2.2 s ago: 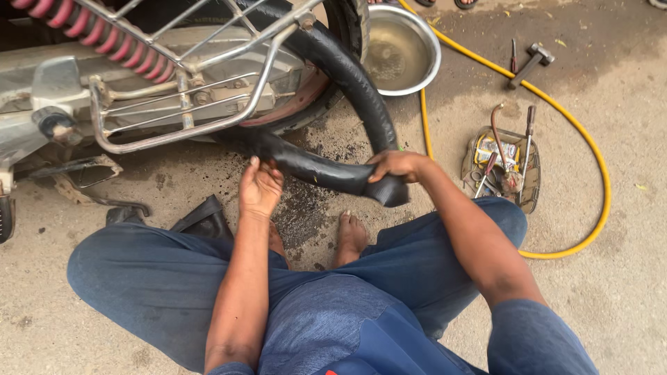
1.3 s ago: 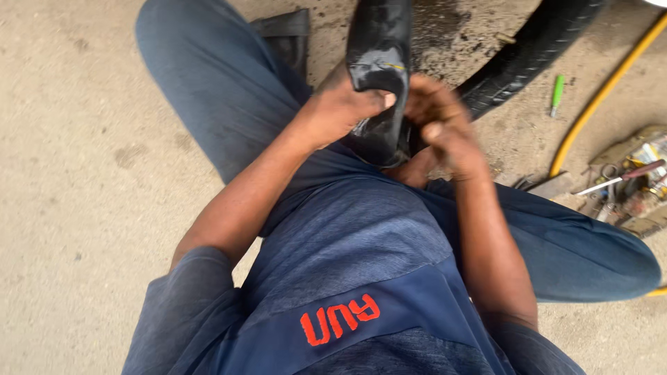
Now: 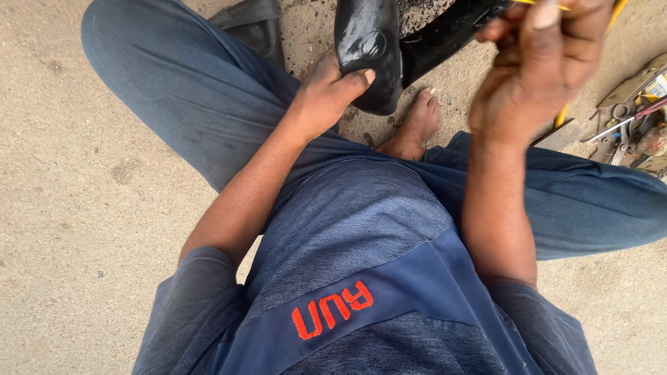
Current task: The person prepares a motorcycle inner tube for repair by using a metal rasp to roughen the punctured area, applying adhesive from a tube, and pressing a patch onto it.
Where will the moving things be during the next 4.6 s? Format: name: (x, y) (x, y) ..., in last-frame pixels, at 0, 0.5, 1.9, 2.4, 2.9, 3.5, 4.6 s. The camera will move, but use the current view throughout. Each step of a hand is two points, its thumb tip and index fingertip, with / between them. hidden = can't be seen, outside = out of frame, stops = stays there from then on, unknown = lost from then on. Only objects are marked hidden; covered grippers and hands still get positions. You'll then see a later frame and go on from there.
black rubber inner tube: (369, 47) (376, 36) (386, 25) (379, 29) (383, 47) (384, 55) (384, 32)
flat metal rasp: (560, 136) (560, 136) (560, 136) (560, 136) (560, 136) hidden (523, 262)
left hand: (372, 78)/(365, 61) (371, 64)/(375, 55) (386, 36)/(387, 15) (368, 49)/(380, 19) (369, 66)/(374, 37) (373, 73)/(375, 55) (387, 50)/(396, 20)
right hand: (547, 4)/(540, 10) outside outside (544, 127)/(531, 132) (580, 170)/(579, 175) (544, 155)/(561, 154) (497, 218)/(496, 213)

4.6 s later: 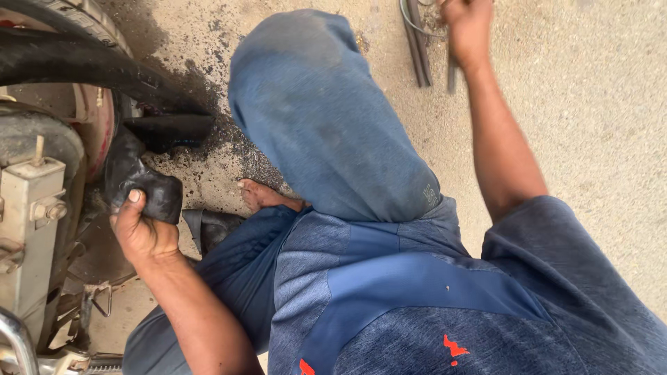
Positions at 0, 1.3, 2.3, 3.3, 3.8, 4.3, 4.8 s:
black rubber inner tube: (138, 177) (151, 182) (142, 154) (94, 211) (75, 222) stops
flat metal rasp: (452, 57) hidden hidden outside outside outside (82, 357)
curled brown sandpaper: (416, 44) (416, 44) hidden (193, 253) (138, 256) (155, 264) (171, 258)
left hand: (140, 195)/(124, 172) (157, 195)/(143, 176) (152, 153)/(134, 129) (115, 209)/(110, 170) (152, 201)/(149, 193) (159, 205)/(151, 190) (156, 189)/(155, 179)
right hand: outside outside (354, 21)/outside (284, 131)/outside (209, 190)/(186, 176) (198, 204)/(173, 189) (201, 195)/(196, 185)

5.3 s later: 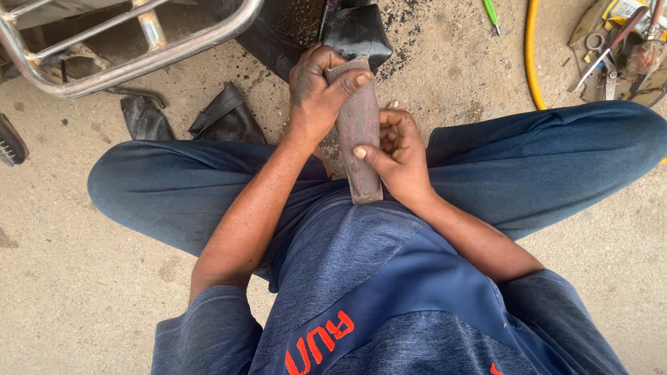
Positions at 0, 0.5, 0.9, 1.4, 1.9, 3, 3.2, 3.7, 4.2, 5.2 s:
black rubber inner tube: (356, 33) (356, 33) (356, 33) (341, 61) (341, 55) (335, 34) (341, 40) (329, 10) (344, 66) (343, 58)
flat metal rasp: (360, 133) (351, 130) (335, 164) (425, 72) (419, 55) (395, 80) (390, 86) (355, 62) (394, 18) (364, 78)
curled brown sandpaper: (357, 130) (349, 128) (335, 161) (427, 67) (420, 48) (397, 77) (393, 83) (358, 60) (397, 15) (366, 75)
left hand: (372, 79)/(351, 79) (342, 96)/(328, 73) (336, 129)/(333, 111) (327, 77)/(321, 17) (341, 82)/(349, 55) (348, 74)/(343, 59) (337, 63)/(340, 49) (343, 73)/(338, 58) (346, 106)/(349, 94) (352, 104)/(343, 98)
right hand: (361, 146)/(373, 118) (379, 154)/(367, 161) (364, 126)/(365, 120) (473, 30)/(404, 16) outside/(408, 2) unknown

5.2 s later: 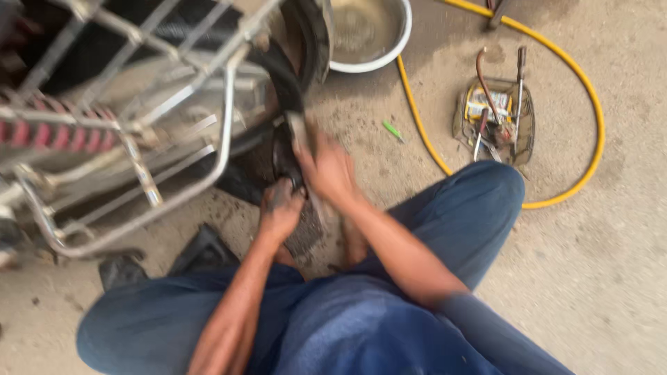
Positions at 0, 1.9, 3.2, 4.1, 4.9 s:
black rubber inner tube: (289, 158) (267, 156) (288, 159) (286, 166) (295, 180)
flat metal rasp: (306, 167) (291, 147) (322, 190) (363, 157) (314, 137)
curled brown sandpaper: (307, 165) (288, 141) (323, 187) (362, 153) (314, 134)
left hand: (304, 189)/(296, 187) (280, 177)/(279, 176) (286, 184)/(289, 177) (284, 184)/(286, 166) (297, 199)/(293, 189)
right hand: (300, 149)/(314, 118) (297, 115)/(304, 113) (318, 168)/(328, 146) (356, 121)/(352, 124) (306, 111)/(319, 92)

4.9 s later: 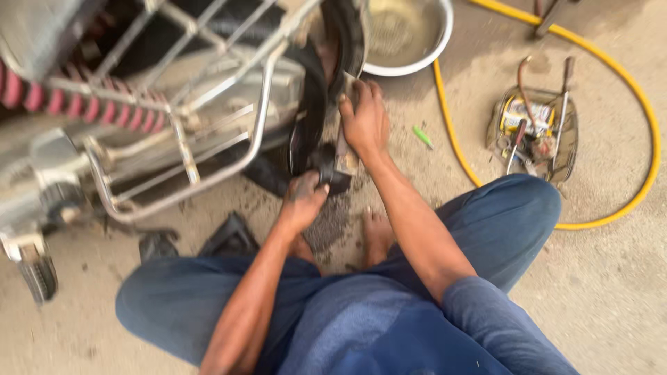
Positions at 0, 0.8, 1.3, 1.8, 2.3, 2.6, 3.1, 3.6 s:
black rubber inner tube: (325, 165) (326, 161) (322, 154) (312, 149) (313, 143) (302, 138) (308, 138) (325, 139)
flat metal rasp: (348, 123) (356, 126) (378, 155) (380, 162) (360, 143) (322, 153) (338, 129) (368, 151)
curled brown sandpaper: (348, 120) (357, 122) (379, 157) (379, 162) (359, 139) (322, 149) (337, 124) (367, 149)
left hand: (325, 184)/(322, 174) (323, 183)/(327, 172) (318, 174)/(322, 158) (313, 166)/(312, 149) (312, 157)/(308, 155) (314, 161)/(314, 159) (313, 161)/(311, 157) (321, 162)/(321, 157)
right hand: (343, 96)/(357, 77) (356, 98)/(369, 80) (374, 122)/(370, 115) (368, 142)/(375, 118) (355, 110)/(362, 103) (319, 124)/(330, 115) (342, 97)/(350, 96) (358, 116)/(365, 106)

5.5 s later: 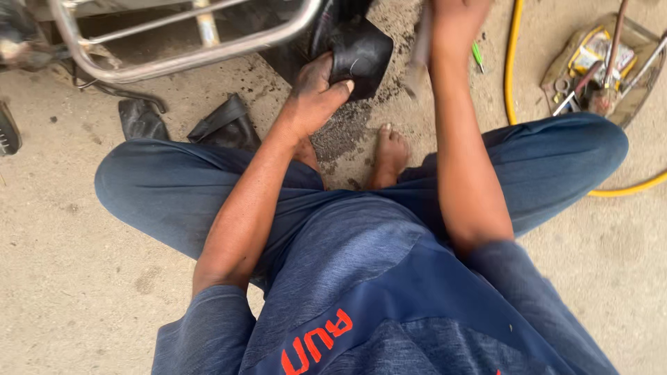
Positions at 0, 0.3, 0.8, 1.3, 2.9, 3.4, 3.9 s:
black rubber inner tube: (360, 55) (346, 54) (351, 75) (373, 89) (353, 64) (356, 66) (360, 68)
flat metal rasp: (420, 47) (401, 99) (388, 67) (437, 52) (386, 59) (400, 48) (418, 74)
curled brown sandpaper: (421, 40) (399, 94) (388, 62) (439, 47) (386, 52) (403, 39) (419, 69)
left hand: (347, 81)/(353, 59) (343, 87)/(351, 64) (362, 115)/(354, 103) (367, 122)/(364, 111) (355, 93)/(351, 82) (349, 90)/(349, 80) (349, 93)/(349, 81)
right hand: outside (408, 64)/(384, 52) (385, 35)/(406, 11) (430, 29)/(444, 12) (413, 42)/(429, 12) (422, 25)/(436, 23) (428, 25)/(438, 28)

